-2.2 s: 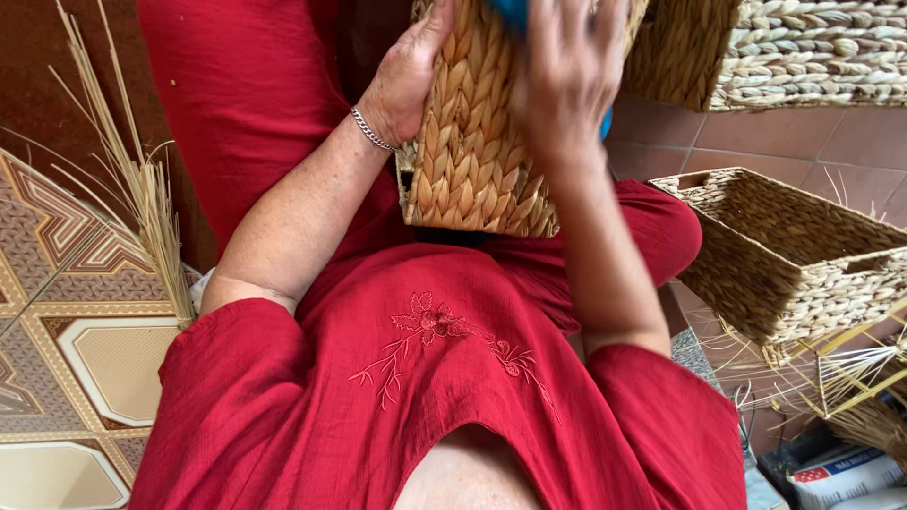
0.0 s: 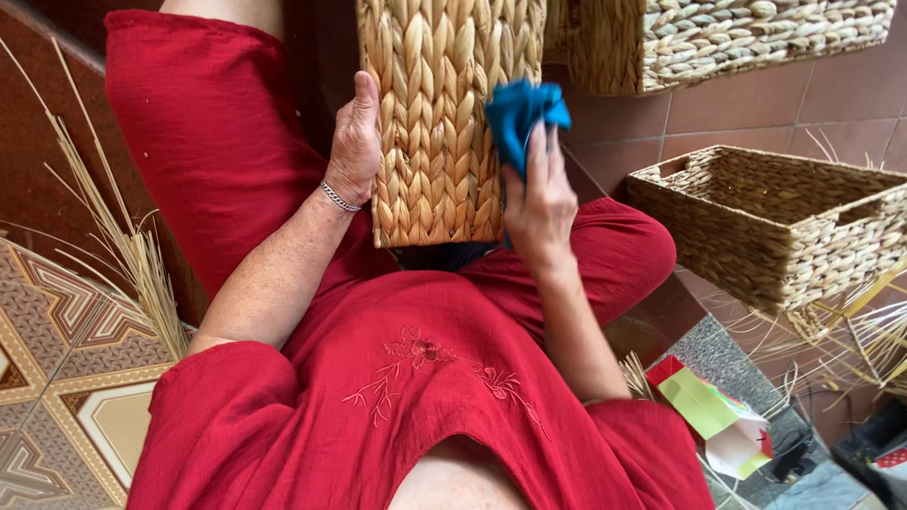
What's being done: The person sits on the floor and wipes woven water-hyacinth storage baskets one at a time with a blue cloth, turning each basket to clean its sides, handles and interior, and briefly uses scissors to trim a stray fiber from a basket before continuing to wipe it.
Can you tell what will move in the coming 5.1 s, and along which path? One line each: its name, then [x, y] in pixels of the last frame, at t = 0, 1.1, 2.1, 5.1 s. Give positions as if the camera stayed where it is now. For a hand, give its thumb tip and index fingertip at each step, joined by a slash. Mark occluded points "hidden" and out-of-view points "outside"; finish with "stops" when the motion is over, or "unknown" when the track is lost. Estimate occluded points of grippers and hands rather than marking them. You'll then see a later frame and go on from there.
woven water-hyacinth basket: [445, 113] [442, 132] [456, 93] [461, 99]
blue cloth: [524, 116] [543, 106] [563, 32] [531, 23]
left hand: [358, 79]/[411, 91] [354, 84]/[404, 88] outside outside
right hand: [511, 170]/[543, 128] [534, 128]/[555, 88] [561, 49]/[547, 36] [546, 94]/[558, 31]

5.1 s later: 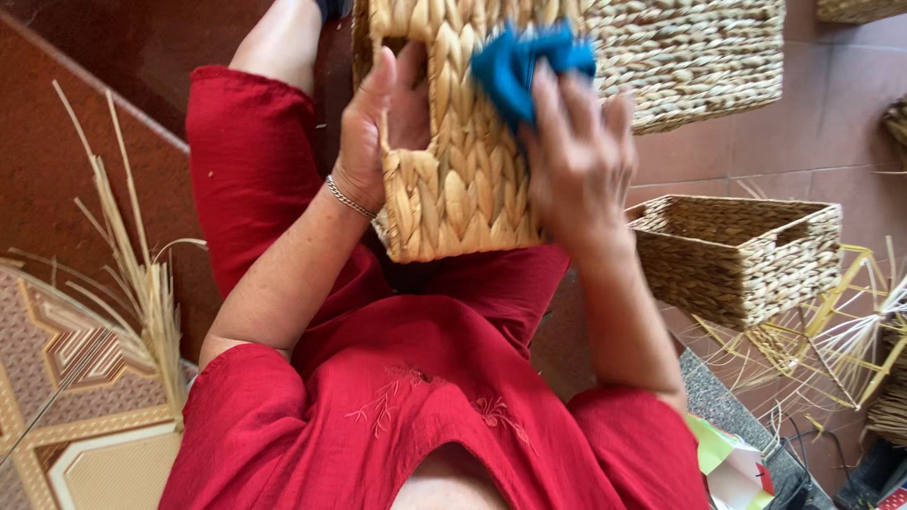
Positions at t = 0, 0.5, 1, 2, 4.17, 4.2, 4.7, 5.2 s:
woven water-hyacinth basket: [468, 127] [477, 122] [465, 129] [447, 133] [455, 142] [452, 143] [461, 136] [460, 136]
blue cloth: [522, 68] [540, 66] [498, 52] [442, 44] [502, 84] [506, 105] [530, 99] [554, 94]
left hand: [376, 49]/[431, 28] outside [357, 1]/outside [362, 23]/[448, 17] [421, 191]/[432, 174] [416, 187]/[429, 173] [398, 169]/[423, 164] [383, 166]/[410, 162]
right hand: [535, 121]/[543, 71] [560, 104]/[574, 54] [516, 98]/[506, 49] [468, 79]/[452, 27] [525, 111]/[518, 61] [525, 141]/[519, 93] unknown

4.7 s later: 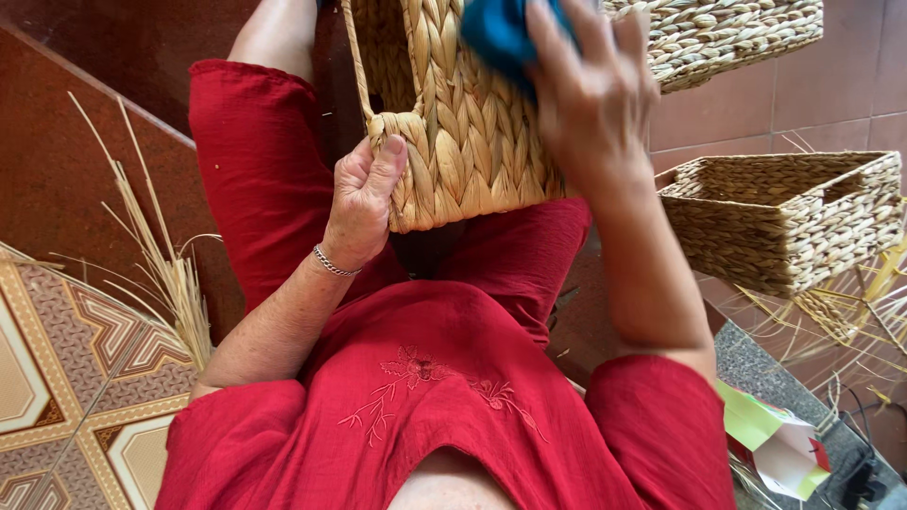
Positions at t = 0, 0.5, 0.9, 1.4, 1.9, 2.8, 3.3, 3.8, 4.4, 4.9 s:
woven water-hyacinth basket: [456, 102] [456, 103] [467, 114] [456, 122] [309, 101] [366, 117] [419, 108] [374, 121] [425, 108] [371, 89]
blue cloth: [525, 53] [552, 44] [561, 206] [560, 124] [431, 105] [522, 102] [315, 69] [505, 105] [284, 37] [468, 47]
left hand: [393, 143]/[419, 137] [377, 141]/[407, 136] [381, 153]/[408, 142] [351, 150]/[384, 141] [155, 126]/[182, 102] [221, 161]/[209, 148] [310, 189]/[241, 98] [306, 189]/[262, 97] [310, 180]/[253, 89] [314, 182]/[268, 81]

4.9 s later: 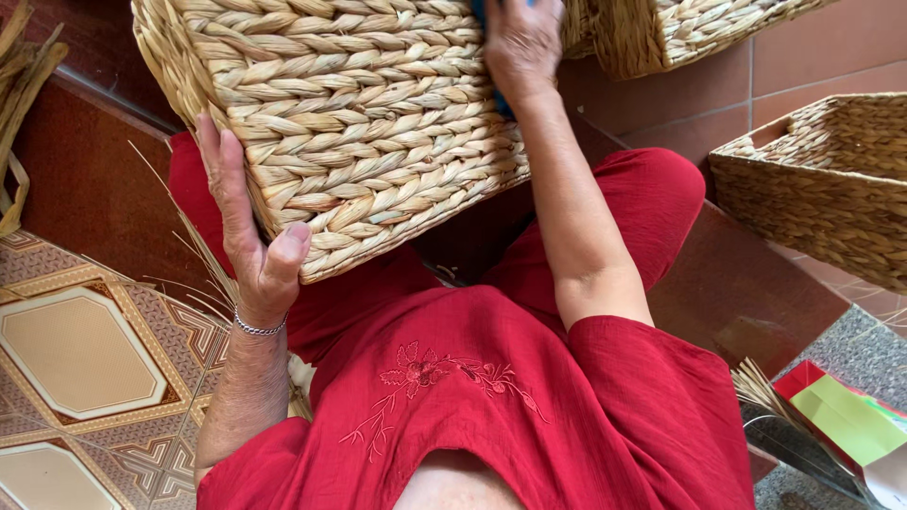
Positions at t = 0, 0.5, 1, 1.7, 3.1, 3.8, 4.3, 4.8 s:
woven water-hyacinth basket: [347, 120] [359, 133] [365, 151] [396, 140] [397, 149] [379, 167] [409, 149] [381, 167]
blue cloth: [486, 17] [488, 54] [451, 96] [348, 164] [306, 202] [500, 120] [337, 175] [558, 113]
left hand: [301, 230]/[234, 140] [292, 223]/[233, 139] [289, 221]/[229, 149] [275, 204]/[222, 145] [277, 196]/[232, 129] [262, 192]/[238, 134] [276, 195]/[230, 133] [252, 200]/[233, 135]
right hand: [509, 1]/outside [480, 70]/[508, 30] [463, 128]/[478, 83] [378, 212]/[393, 162] [362, 230]/[351, 195] [495, 145]/[521, 109] [380, 211]/[375, 171] [550, 106]/[579, 81]

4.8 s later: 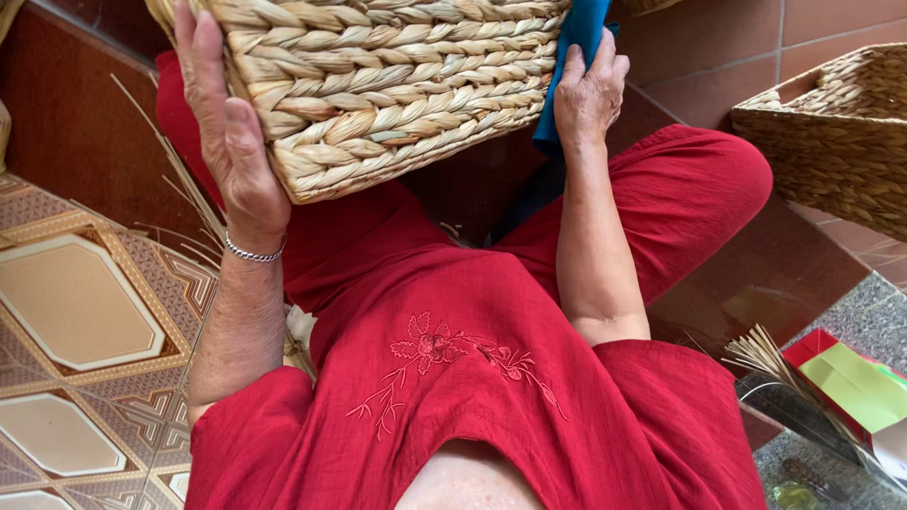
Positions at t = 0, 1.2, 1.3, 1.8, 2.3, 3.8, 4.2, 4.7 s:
woven water-hyacinth basket: [383, 82] [378, 71] [383, 78] [428, 57] [396, 78] [386, 76] [387, 65] [382, 57]
blue cloth: [578, 45] [566, 17] [517, 28] [374, 87] [584, 32] [577, 52] [566, 39] outside
left hand: [237, 111]/[213, 33] [247, 110]/[221, 30] [245, 108]/[221, 31] [252, 101]/[224, 32] [262, 100]/[228, 30] [364, 160]/[355, 139] [296, 93]/[258, 41] unknown
right hand: [570, 36]/[604, 7] [553, 26]/outside [511, 47]/outside [401, 135]/[407, 77] [578, 43]/[611, 16] [575, 48]/[611, 23] [554, 57]/[588, 22] [467, 39]/outside

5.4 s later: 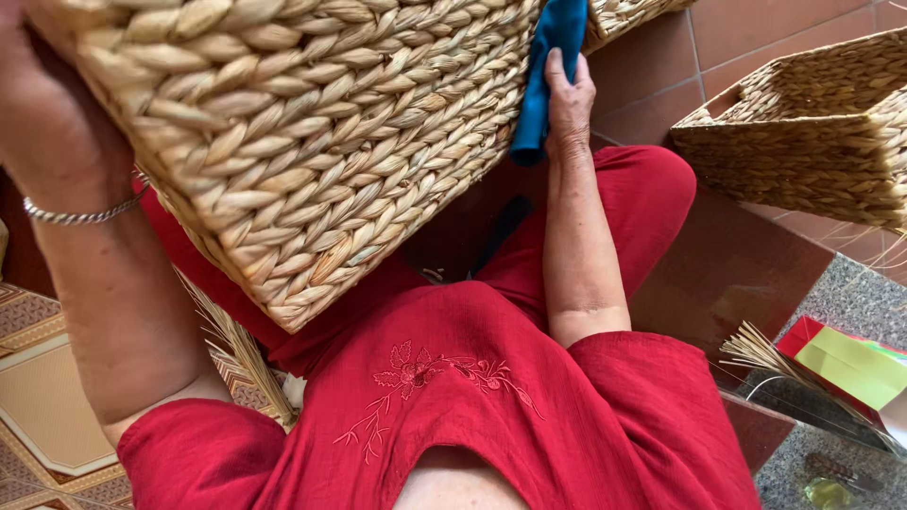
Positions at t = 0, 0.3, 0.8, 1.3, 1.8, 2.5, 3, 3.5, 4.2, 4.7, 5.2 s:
woven water-hyacinth basket: [312, 120] [322, 80] [389, 73] [388, 112] [390, 124] [388, 113] [418, 86] [381, 124] [389, 135] [380, 136] [385, 147]
blue cloth: [550, 60] [585, 60] [558, 107] [616, 48] [441, 68] outside [253, 139] [547, 7] [479, 71] [494, 88] [340, 115]
left hand: outside outside/[48, 73] [154, 125]/[191, 168] [180, 168]/[206, 196] [234, 153]/[225, 137] [235, 167]/[248, 145] [223, 181]/[250, 151] [234, 172]/[241, 146] [219, 180]/[245, 150] [217, 179]/[243, 150] [226, 177]/[249, 148]
right hand: [553, 34]/[546, 32] [603, 31]/[593, 11] [591, 48]/[590, 41] [601, 61]/[637, 16] [449, 111]/[452, 56] outside [255, 187]/[218, 137] [528, 8]/outside [482, 98]/[496, 61] [470, 119]/[482, 87] [394, 136]/[365, 109]

